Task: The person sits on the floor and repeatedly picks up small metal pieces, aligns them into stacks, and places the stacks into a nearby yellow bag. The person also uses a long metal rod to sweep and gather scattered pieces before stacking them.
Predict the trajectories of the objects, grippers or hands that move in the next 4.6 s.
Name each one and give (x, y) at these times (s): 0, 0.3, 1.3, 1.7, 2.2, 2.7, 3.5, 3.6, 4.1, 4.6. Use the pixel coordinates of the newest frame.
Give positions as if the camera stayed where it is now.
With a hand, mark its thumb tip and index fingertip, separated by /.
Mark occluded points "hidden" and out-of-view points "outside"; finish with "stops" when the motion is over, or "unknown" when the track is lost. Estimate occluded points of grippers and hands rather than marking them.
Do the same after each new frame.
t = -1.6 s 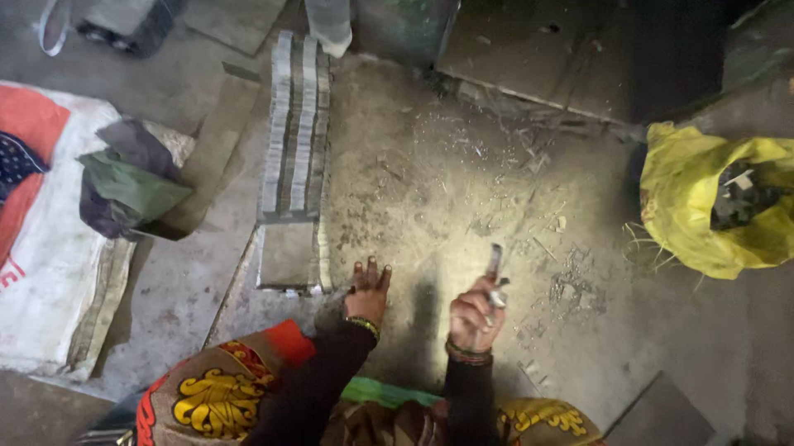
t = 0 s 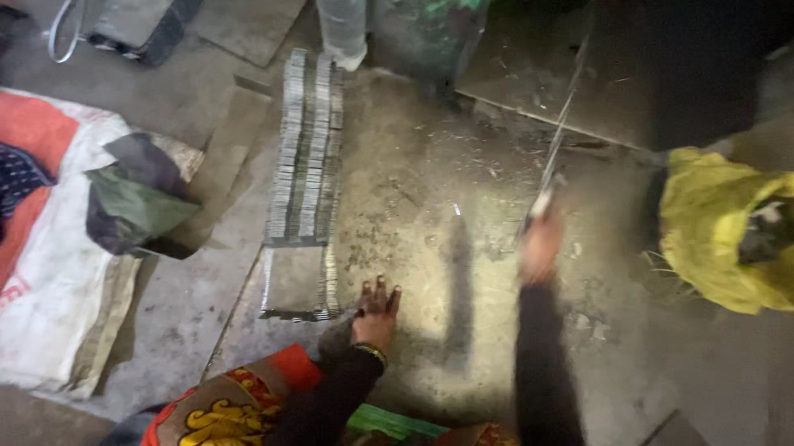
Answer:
long metal rod: (564, 114) (559, 105) (543, 77) (527, 129) (507, 192) (575, 108) (490, 202) (542, 139) (564, 146) (554, 132)
pile of loose flat metal hinge pieces: hidden hidden hidden hidden hidden (496, 158) (472, 215) stops
right hand: (538, 205)/(544, 193) (573, 28)/(581, 19) (527, 166)/(535, 145) (539, 14)/outside (493, 322)/(503, 296) (538, 220)/(552, 200) (461, 347)/(474, 326) (513, 246)/(530, 224) (525, 240)/(539, 220) (510, 246)/(526, 223)

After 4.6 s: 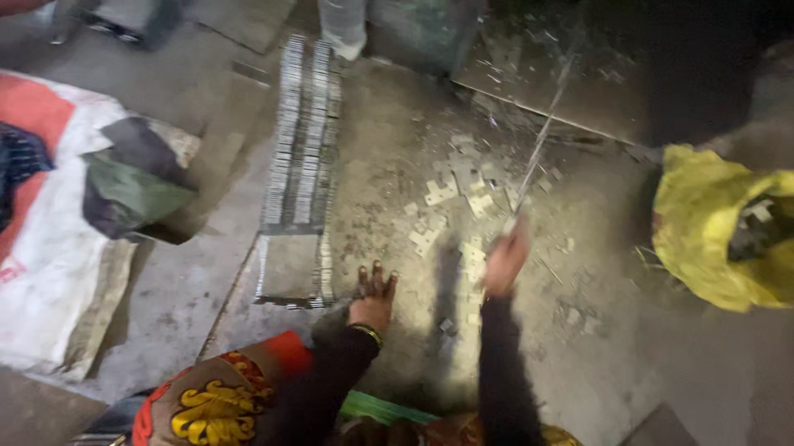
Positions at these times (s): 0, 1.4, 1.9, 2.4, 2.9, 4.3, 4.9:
long metal rod: (551, 118) hidden (494, 131) (545, 203) hidden (509, 416) (525, 295)
pile of loose flat metal hinge pieces: (464, 201) (464, 201) (464, 201) (475, 209) (480, 223) stops
left hand: (379, 296)/(395, 270) (388, 295)/(398, 274) (376, 303)/(390, 276) (388, 295)/(403, 270) (386, 299)/(402, 268) (377, 368)/(388, 340) (375, 356)/(374, 327)
right hand: (507, 235)/(522, 211) (518, 47)/(525, 57) (492, 244)/(495, 226) (516, 383)/(520, 362) (597, 27)/(606, 21) outside (491, 426)/(507, 386)

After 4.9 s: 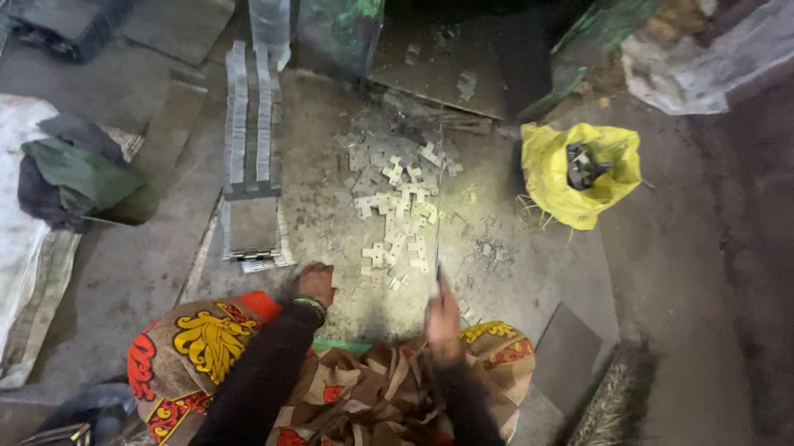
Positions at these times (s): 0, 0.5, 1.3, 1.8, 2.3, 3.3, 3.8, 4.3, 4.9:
long metal rod: (439, 198) (443, 86) (416, 162) (423, 174) (431, 187) (477, 255) (474, 314) (460, 230) (510, 173)
left hand: (333, 293)/(329, 271) (323, 288)/(319, 269) (329, 282)/(326, 260) (323, 285)/(318, 265) (329, 282)/(324, 265) (336, 298)/(327, 281) (351, 306)/(343, 293) (363, 317)/(358, 295) (353, 252)/(351, 249)
right hand: (434, 303)/(440, 272) (443, 125)/(442, 129) (417, 251)/(421, 236) (425, 37)/(432, 27) (448, 301)/(453, 281) (483, 386)/(487, 359) outside (460, 331)/(452, 328) (391, 259)/(406, 241)

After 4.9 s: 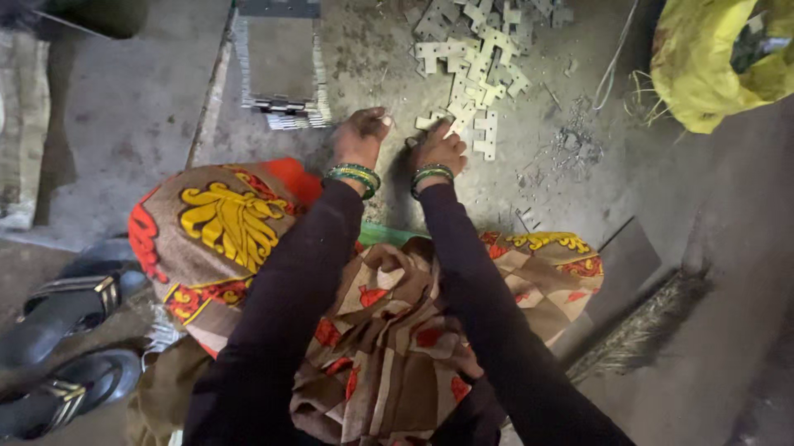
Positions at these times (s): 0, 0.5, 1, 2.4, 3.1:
small stack of metal hinge pieces: hidden (385, 161) (408, 167) (383, 121) (380, 122)
left hand: (385, 126)/(383, 121) (379, 112)/(397, 129) (407, 118)/(426, 150) (375, 96)/(396, 98) (386, 103)/(399, 109)
right hand: (428, 143)/(453, 124) (443, 143)/(431, 107) (473, 132)/(475, 112) (433, 57)/(407, 36) (473, 94)/(467, 79)

